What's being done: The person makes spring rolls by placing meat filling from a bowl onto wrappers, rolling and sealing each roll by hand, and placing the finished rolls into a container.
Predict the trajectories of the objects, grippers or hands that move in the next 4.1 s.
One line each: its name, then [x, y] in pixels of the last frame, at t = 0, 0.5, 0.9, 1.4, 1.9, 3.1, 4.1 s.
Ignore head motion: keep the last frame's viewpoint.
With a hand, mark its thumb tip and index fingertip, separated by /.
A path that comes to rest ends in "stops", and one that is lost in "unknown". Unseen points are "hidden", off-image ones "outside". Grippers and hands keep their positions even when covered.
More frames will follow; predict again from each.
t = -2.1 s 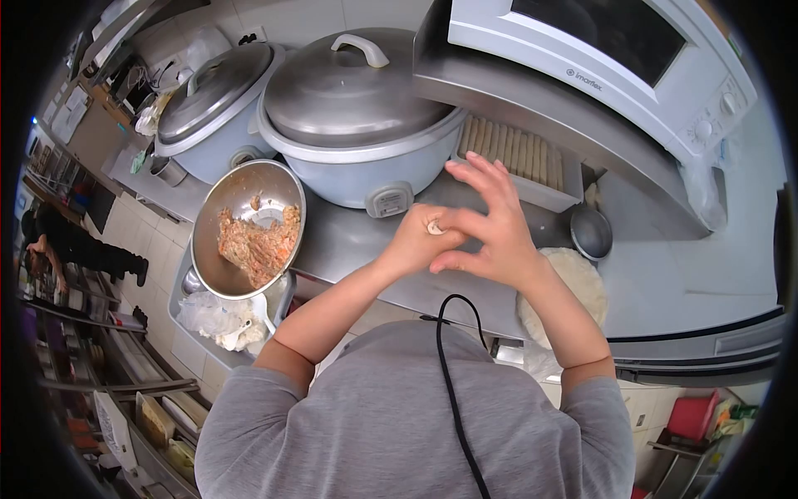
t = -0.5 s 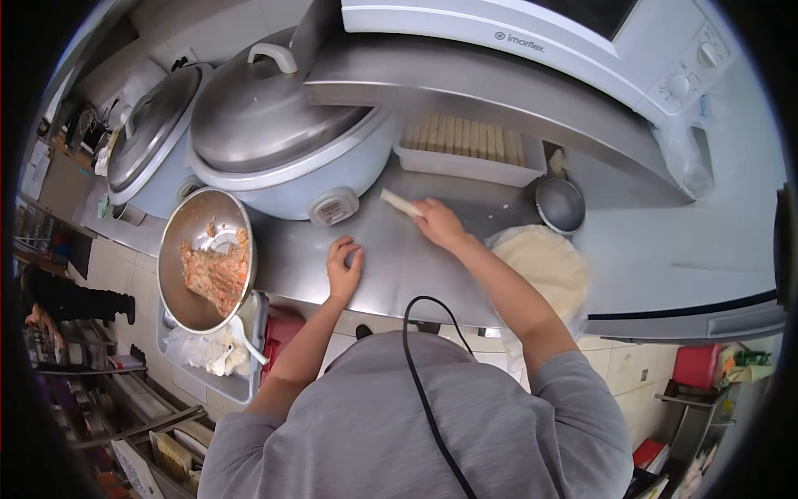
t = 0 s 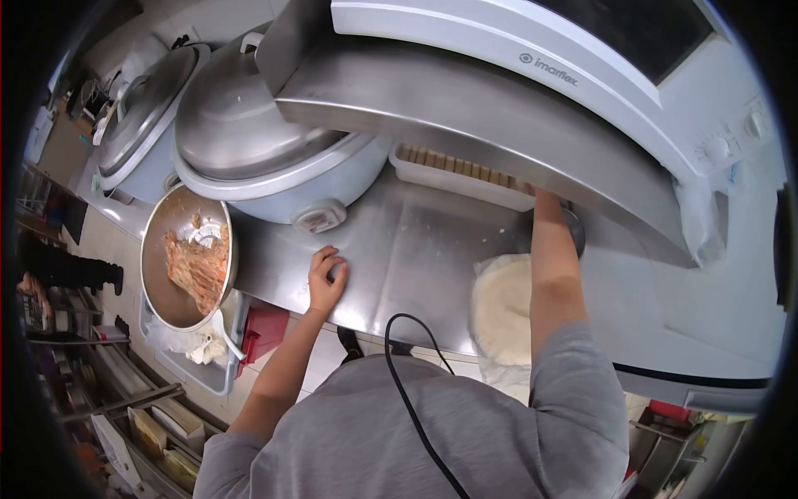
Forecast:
round spring roll wrapper: [506, 307] [506, 307] [520, 322] [478, 321] [406, 263] [389, 263] [388, 269]
left hand: [344, 266]/[342, 262] [345, 267]/[343, 264] [348, 270]/[346, 266] [407, 286]/[408, 254] [401, 249]/[402, 243] [323, 302]/[336, 286] [169, 313]/[166, 304]
right hand: [531, 146]/[529, 146] [527, 152]/[533, 149] [516, 276]/[520, 265] [523, 290]/[516, 281] [428, 259]/[442, 216] [436, 300]/[419, 289] [204, 289]/[205, 290]

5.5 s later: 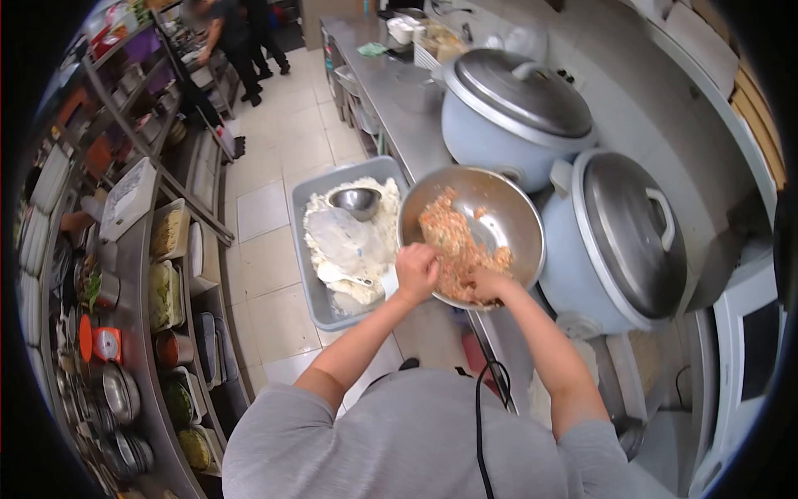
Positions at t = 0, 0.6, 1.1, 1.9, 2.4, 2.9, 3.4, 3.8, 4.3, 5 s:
portion of meat filling: hidden hidden [481, 296] [589, 371] [582, 391] [579, 390] [576, 389] [574, 389] [577, 397] [579, 400]
left hand: [432, 260]/[437, 255] [434, 261]/[438, 257] [436, 261]/[440, 257] [435, 254]/[440, 252] [435, 255]/[439, 251] [436, 259]/[441, 257] [434, 255]/[440, 252] [545, 344]/[555, 340] [559, 390]/[566, 385] [561, 390]/[576, 384]
right hand: [469, 296]/[466, 286] [471, 296]/[471, 293] [474, 298]/[473, 296] [575, 359]/[569, 362] [572, 316]/[568, 310] [468, 293]/[463, 290] [516, 299]/[506, 294] [569, 384]/[571, 378] [557, 398]/[567, 389] [560, 396]/[567, 389]

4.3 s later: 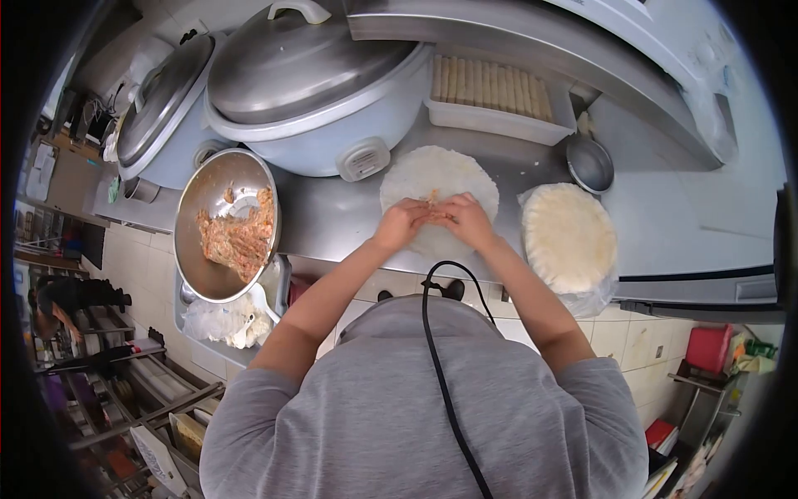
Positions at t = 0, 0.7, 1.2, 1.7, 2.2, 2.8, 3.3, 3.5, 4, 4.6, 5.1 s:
portion of meat filling: [434, 212] [436, 215] [427, 213] [413, 212] [406, 213] [415, 211] [434, 212] [440, 212] [455, 210] [471, 211] [461, 210]
left hand: [426, 220]/[426, 209] [425, 219]/[430, 199] [421, 218]/[422, 191] [406, 223]/[409, 199] [400, 217]/[402, 208] [415, 212]/[411, 205] [436, 213]/[433, 207] [445, 215]/[444, 208] [461, 212]/[458, 206] [475, 210]/[475, 206] [447, 216]/[455, 190]
right hand: [442, 223]/[441, 205] [438, 219]/[438, 207] [428, 218]/[430, 204] [420, 221]/[418, 204] [411, 216]/[408, 203] [417, 218]/[418, 206] [437, 220]/[441, 206] [443, 219]/[445, 206] [462, 215]/[464, 207] [478, 216]/[480, 207] [486, 213]/[486, 205]

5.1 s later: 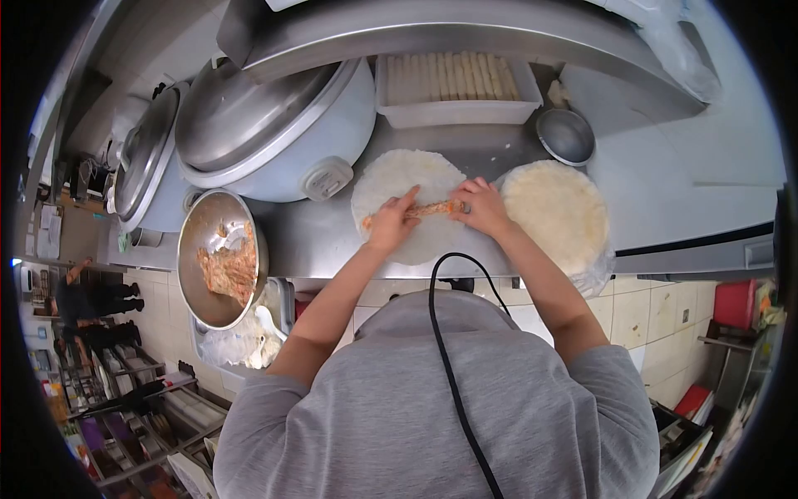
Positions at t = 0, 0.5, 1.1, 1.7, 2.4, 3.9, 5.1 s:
round spring roll wrapper: [413, 203] [413, 203] [413, 203] [413, 203] [413, 203] [413, 203] [402, 190]
portion of meat filling: [424, 211] [408, 214] hidden hidden [330, 238] [420, 210] hidden
left hand: [416, 218]/[418, 191] [370, 227]/[370, 203] [215, 300]/[210, 297] [214, 300]/[210, 297] [214, 299]/[213, 298] [433, 210]/[432, 205] [370, 215]/[365, 220]
right hand: [455, 209]/[455, 200] [451, 190]/[447, 172] [240, 261]/[236, 263] [264, 262]/[259, 260] [250, 254]/[247, 254] [437, 214]/[438, 204] [430, 191]/[431, 187]

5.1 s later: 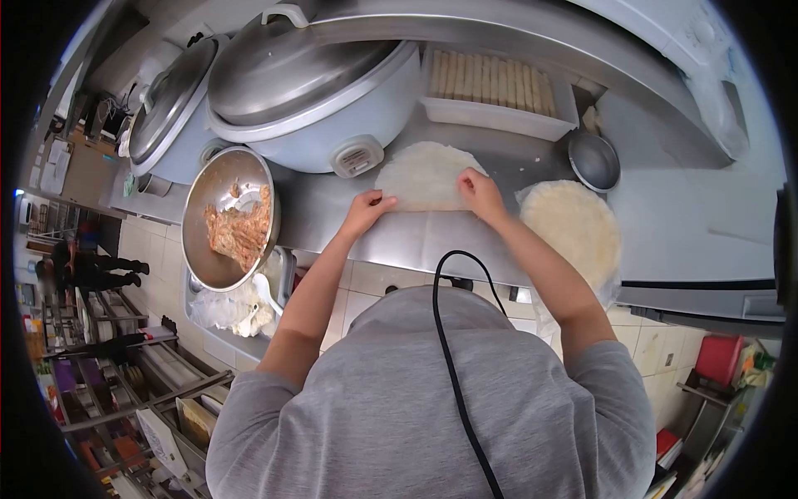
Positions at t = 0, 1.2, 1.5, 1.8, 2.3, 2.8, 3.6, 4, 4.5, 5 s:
left hand: [393, 201]/[386, 205] [411, 188]/[403, 182] [419, 175]/[414, 174] [422, 181]/[416, 175] [418, 179]/[411, 170] [445, 182]/[436, 168] [412, 221]/[423, 186] [388, 218]/[392, 199] [406, 203]/[407, 197] [421, 226]/[426, 207]
right hand: [458, 188]/[459, 185] [421, 213]/[422, 198] [402, 218]/[403, 204] [392, 225]/[393, 205] [436, 223]/[438, 208] [461, 220]/[464, 206] [413, 221]/[419, 208] [462, 218]/[467, 210] [435, 209]/[435, 200] [449, 221]/[442, 210]

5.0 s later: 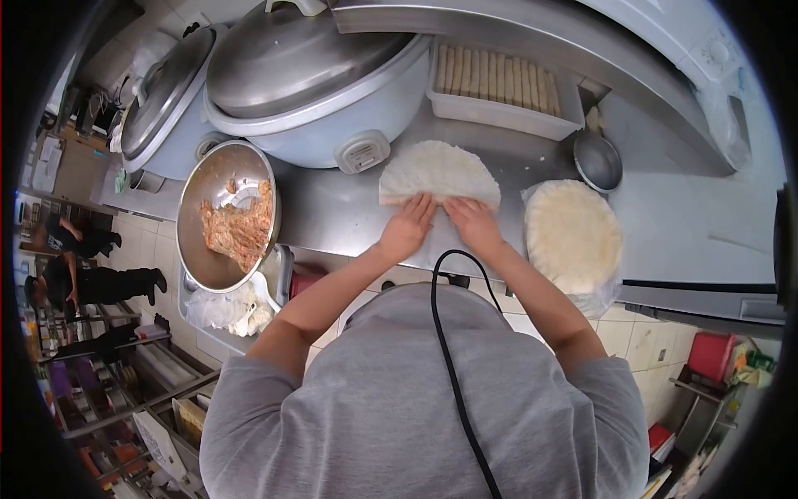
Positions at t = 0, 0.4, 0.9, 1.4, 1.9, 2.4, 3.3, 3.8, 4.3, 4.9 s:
round spring roll wrapper: [439, 180] [438, 179] [443, 165] [440, 170] [439, 213] [432, 213] [414, 218] [438, 217] [436, 205] [438, 229]
left hand: [428, 224]/[434, 205] [404, 193]/[406, 171] [439, 189]/[438, 159] [431, 180]/[431, 166] [428, 223]/[430, 208] [403, 222]/[402, 206] [400, 225]/[398, 214] [409, 238]/[412, 219] [427, 232]/[432, 207] [424, 236]/[431, 228]
right hand: [456, 219]/[449, 208] [476, 197]/[473, 176] [462, 177]/[456, 161] [462, 181]/[459, 171] [579, 167]/[596, 166] [456, 212]/[455, 190] [417, 240]/[390, 205] [478, 241]/[467, 215] [460, 221]/[454, 209] [464, 234]/[455, 223]

